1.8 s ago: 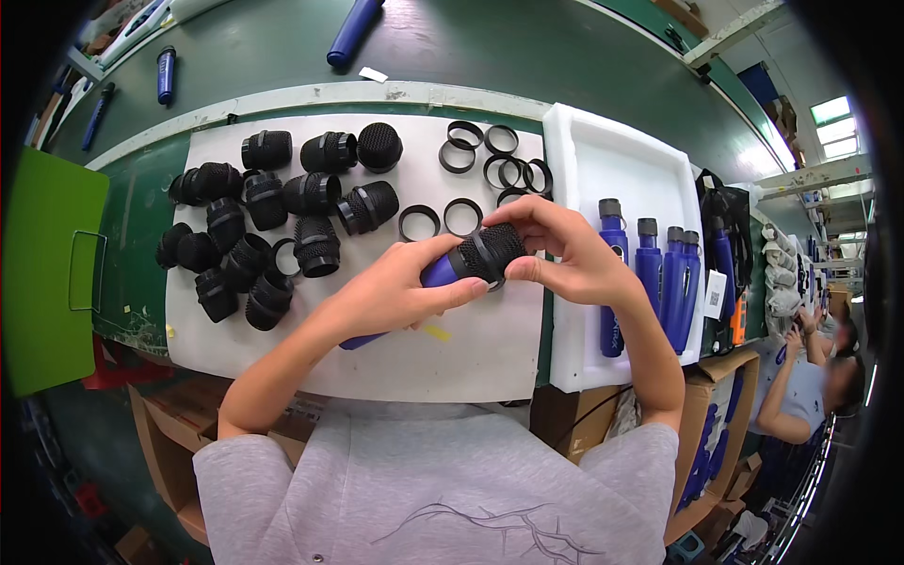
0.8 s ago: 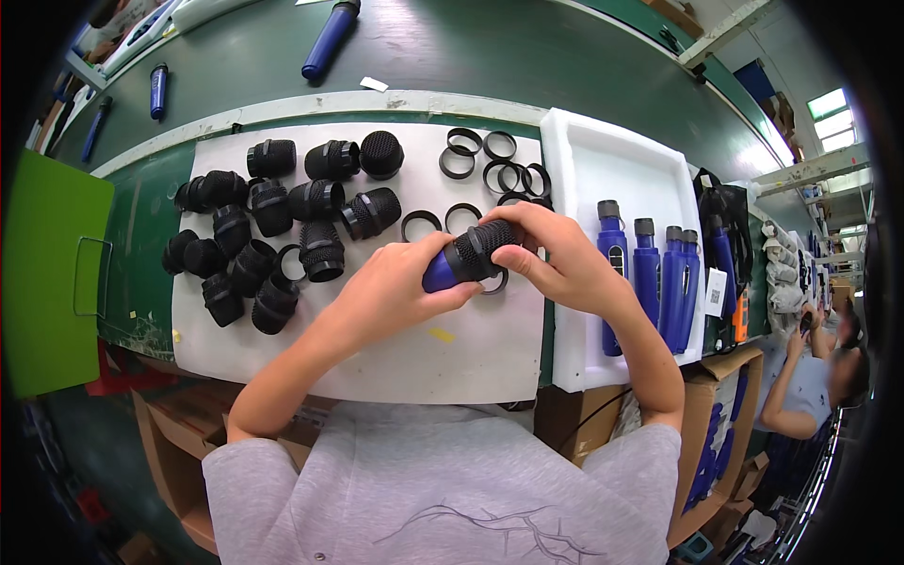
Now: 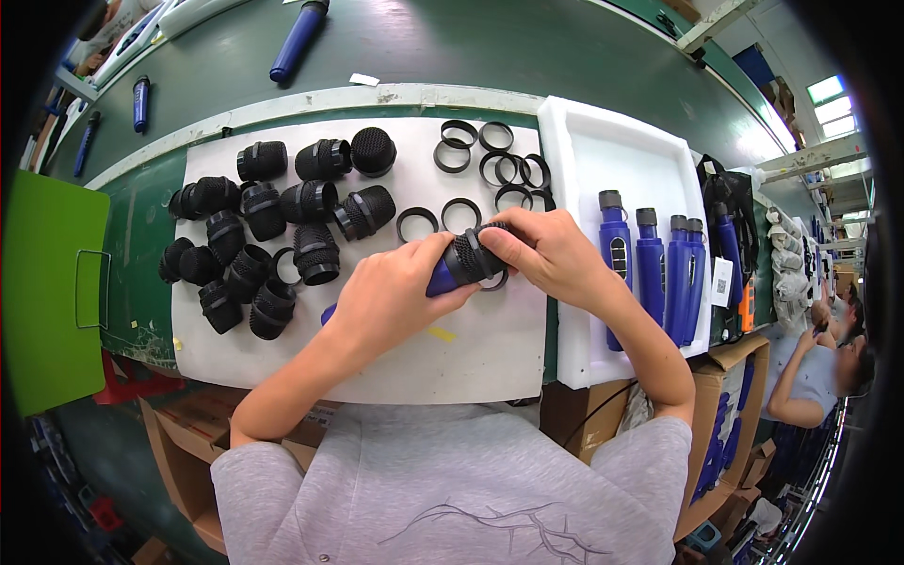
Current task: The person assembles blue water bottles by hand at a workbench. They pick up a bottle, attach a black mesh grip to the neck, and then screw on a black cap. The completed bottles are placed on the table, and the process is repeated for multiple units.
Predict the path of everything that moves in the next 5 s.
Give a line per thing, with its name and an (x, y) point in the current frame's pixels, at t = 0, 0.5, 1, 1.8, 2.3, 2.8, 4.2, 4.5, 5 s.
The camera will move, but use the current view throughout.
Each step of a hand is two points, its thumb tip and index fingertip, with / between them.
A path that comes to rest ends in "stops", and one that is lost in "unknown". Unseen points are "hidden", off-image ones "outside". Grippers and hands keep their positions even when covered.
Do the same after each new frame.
blue microphone body: (403, 288) (404, 290) (400, 289) (399, 290) (398, 289) (398, 291) (414, 338) (423, 363) (426, 331)
black mesh microphone head: (477, 254) (476, 252) (478, 253) (480, 255) (480, 249) (482, 253) (500, 283) (514, 326) (495, 277)
left hand: (464, 290)/(447, 241) (472, 285)/(446, 238) (463, 289)/(449, 239) (461, 291)/(451, 242) (460, 289)/(447, 238) (466, 296)/(452, 248) (482, 309)/(468, 334) (475, 387)/(475, 378) (488, 327)/(472, 305)
right hand: (481, 237)/(490, 240) (479, 227)/(489, 234) (484, 233)/(488, 229) (493, 267)/(493, 239) (499, 271)/(489, 226) (502, 278)/(491, 218) (492, 334)/(478, 242) (491, 365)/(488, 292) (479, 257)/(490, 262)

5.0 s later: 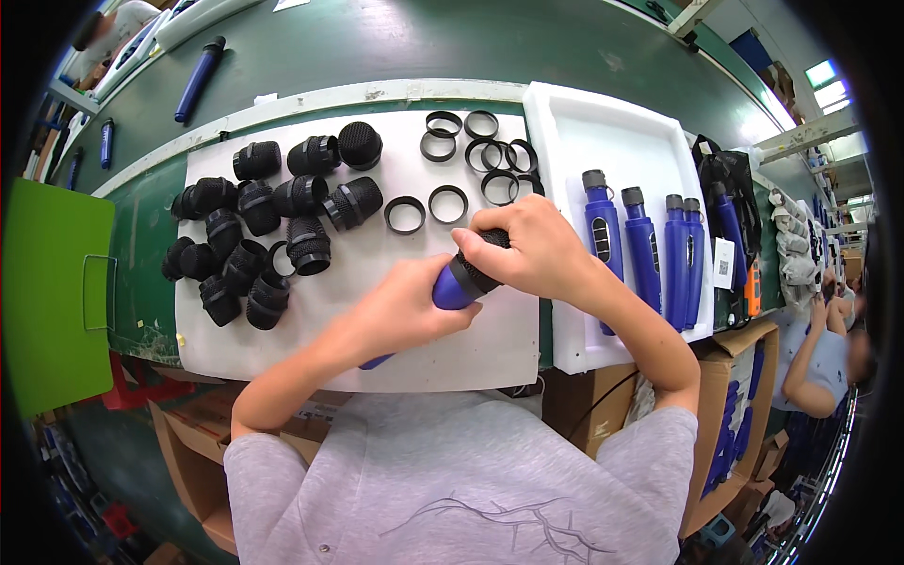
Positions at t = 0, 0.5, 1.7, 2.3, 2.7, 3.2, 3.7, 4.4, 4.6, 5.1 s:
blue microphone body: (417, 318) (413, 346) (406, 318) (412, 318) (388, 347) (402, 313) (393, 345) (390, 345) (391, 336) (405, 358)
black mesh microphone head: (483, 261) (502, 288) (495, 254) (493, 257) (496, 288) (492, 257) (487, 281) (488, 290) (482, 275) (486, 296)
left hand: (477, 311)/(463, 291) (474, 351)/(463, 346) (478, 312)/(466, 299) (479, 312)/(466, 303) (470, 328)/(476, 344) (479, 310)/(458, 301) (482, 336)/(456, 338) (480, 338)/(454, 340) (477, 327)/(455, 327) (480, 337)/(475, 341)
right hand: (465, 241)/(478, 247) (500, 282)/(498, 257) (488, 226)/(491, 241) (483, 227)/(499, 250) (494, 268)/(489, 256) (479, 229)/(493, 247) (484, 253)/(485, 257) (486, 270)/(483, 263) (480, 256)/(481, 255) (481, 274)/(484, 271)

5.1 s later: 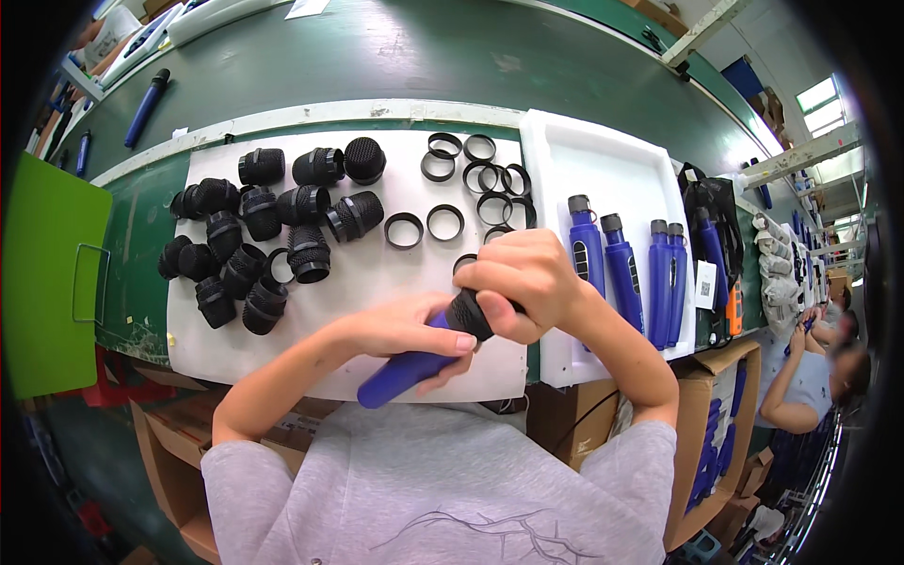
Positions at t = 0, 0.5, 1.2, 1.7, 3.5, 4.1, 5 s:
blue microphone body: (412, 360) (423, 342) (417, 294) (426, 268) (353, 66) stops
black mesh microphone head: (479, 312) (481, 294) (397, 191) (371, 174) (363, 27) stops
blue microphone body: (586, 273) (586, 273) (586, 273) (586, 273) (591, 261) (374, 254) (394, 286)
left hand: (475, 349)/(468, 353) (484, 347)/(453, 354) (393, 217)/(439, 229) (383, 204)/(431, 207) (478, 299)/(479, 284) (412, 195)/(417, 193) (455, 239)/(435, 241)
right hand: (477, 289)/(479, 287) (479, 278)/(476, 279) (468, 239)/(465, 238) (433, 316)/(441, 308) (583, 225)/(608, 194) (420, 197)/(421, 170) (456, 175)/(455, 156)

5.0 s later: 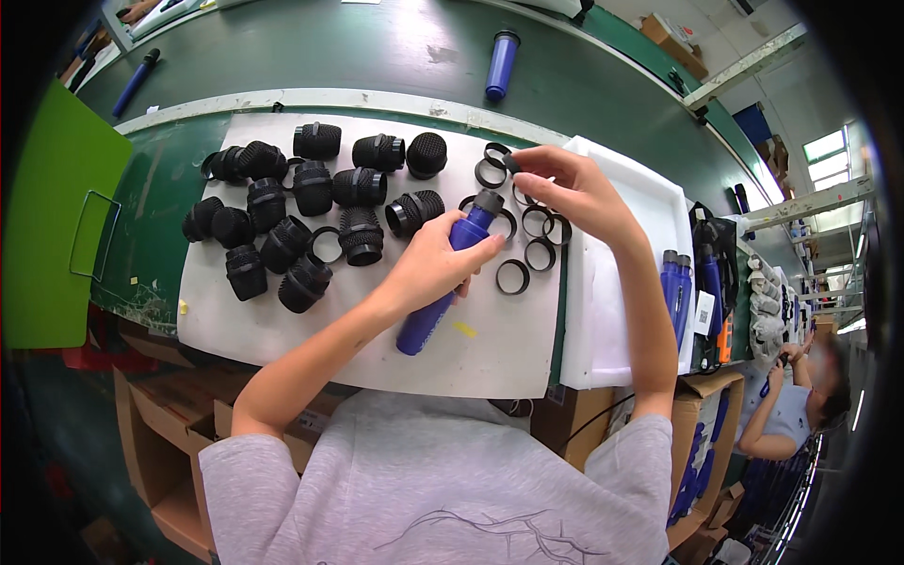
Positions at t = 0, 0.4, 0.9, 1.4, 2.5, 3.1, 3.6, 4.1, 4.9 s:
blue microphone body: (445, 280) (446, 280) (465, 309) (473, 302) (452, 304) (450, 304) (449, 308) (449, 311) (448, 341)
black mesh microphone head: (414, 213) (414, 213) (414, 213) (581, 188) (525, 255) (526, 258) (522, 267) (534, 268) (547, 302)
black plastic ring: (514, 164) (503, 209) (522, 284) (516, 275) (494, 275) (494, 278) (493, 286) (498, 286) (502, 313)
left hand: (506, 243)/(481, 243) (519, 251)/(490, 240) (531, 321)/(535, 282) (532, 308)/(529, 285) (518, 304)/(506, 286) (521, 306)/(504, 290) (514, 312)/(496, 290) (525, 315)/(500, 314) (530, 336)/(498, 347)
right hand: (517, 185)/(511, 168) (499, 216)/(496, 217) (440, 241)/(432, 189) (606, 188)/(582, 150) (535, 257)/(525, 231) (539, 266)/(527, 219) (531, 270)/(524, 245) (543, 289)/(523, 241) (523, 303)/(519, 269)

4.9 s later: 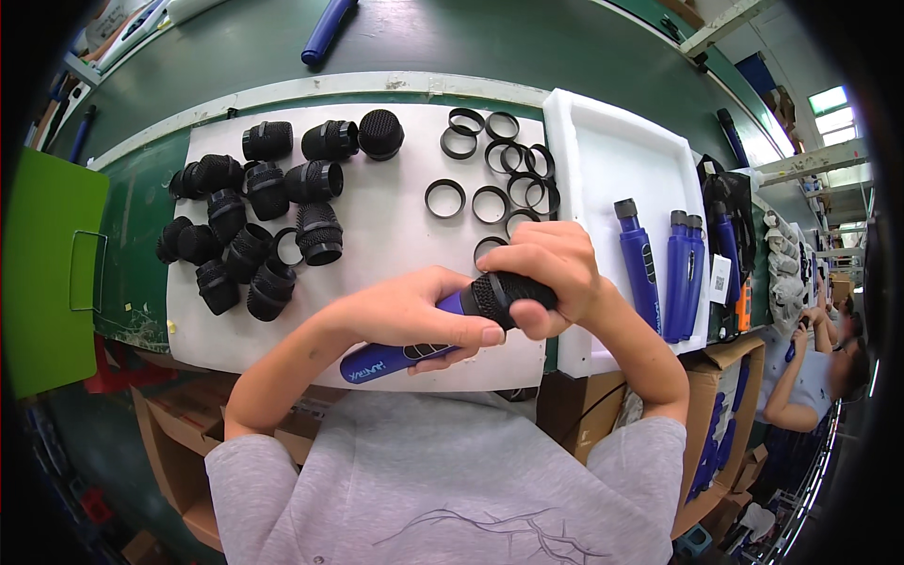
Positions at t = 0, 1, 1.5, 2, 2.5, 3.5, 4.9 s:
blue microphone body: (410, 343) (418, 327) (428, 356) (418, 346) (431, 341) (424, 340) (433, 347)
black mesh microphone head: (508, 298) (498, 277) (519, 318) (509, 291) (517, 281) (503, 285) (504, 289)
black plastic ring: (473, 304) (475, 290) (489, 332) (486, 306) (495, 295) (478, 297) (482, 305)
left hand: (505, 331)/(475, 340) (501, 329)/(477, 323) (490, 367)/(491, 366) (493, 352)/(461, 354) (499, 346)/(487, 339) (494, 340)/(474, 337) (497, 343)/(489, 335)
right hand: (495, 292)/(489, 252) (497, 241)/(507, 259) (525, 289)/(514, 275) (518, 253)/(515, 262) (519, 246)/(515, 253) (518, 257)/(514, 254) (509, 255)/(504, 257)

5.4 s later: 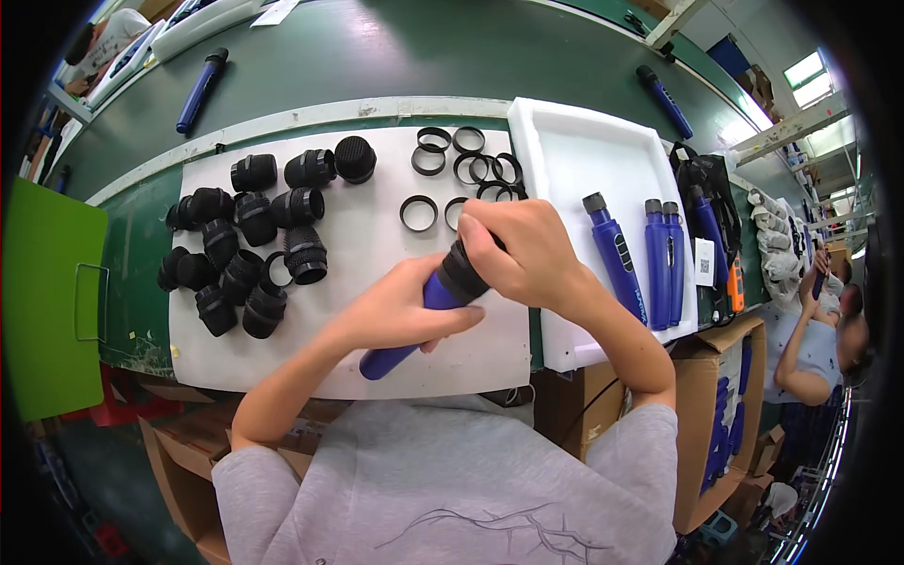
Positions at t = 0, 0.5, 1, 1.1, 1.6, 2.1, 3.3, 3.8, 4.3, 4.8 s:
blue microphone body: (405, 328) (399, 352) (394, 340) (395, 352) (394, 326) (403, 353) (368, 255) (444, 41) (455, 47) (455, 47)
black mesh microphone head: (470, 266) (459, 275) (448, 271) (451, 290) (462, 261) (458, 295) (302, 167) (429, 9) (455, 13) (455, 13)
black plastic ring: (453, 281) (457, 299) (453, 287) (457, 300) (453, 270) (461, 294) (354, 179) hidden hidden hidden
left hand: (478, 316)/(464, 306) (471, 343)/(459, 344) (468, 328)/(454, 325) (467, 340)/(458, 342) (469, 305)/(446, 308) (485, 332)/(462, 334) (341, 168)/(394, 166) (451, 257)/(442, 256) (446, 262)/(436, 261) (457, 280)/(448, 277)
right hand: (469, 232)/(476, 246) (479, 246)/(471, 253) (475, 233)/(470, 241) (485, 249)/(474, 251) (475, 217)/(473, 231) (488, 247)/(479, 249) (426, 292)/(431, 271) (455, 61)/(485, 68) (489, 87)/(509, 90) (611, 239)/(628, 195)

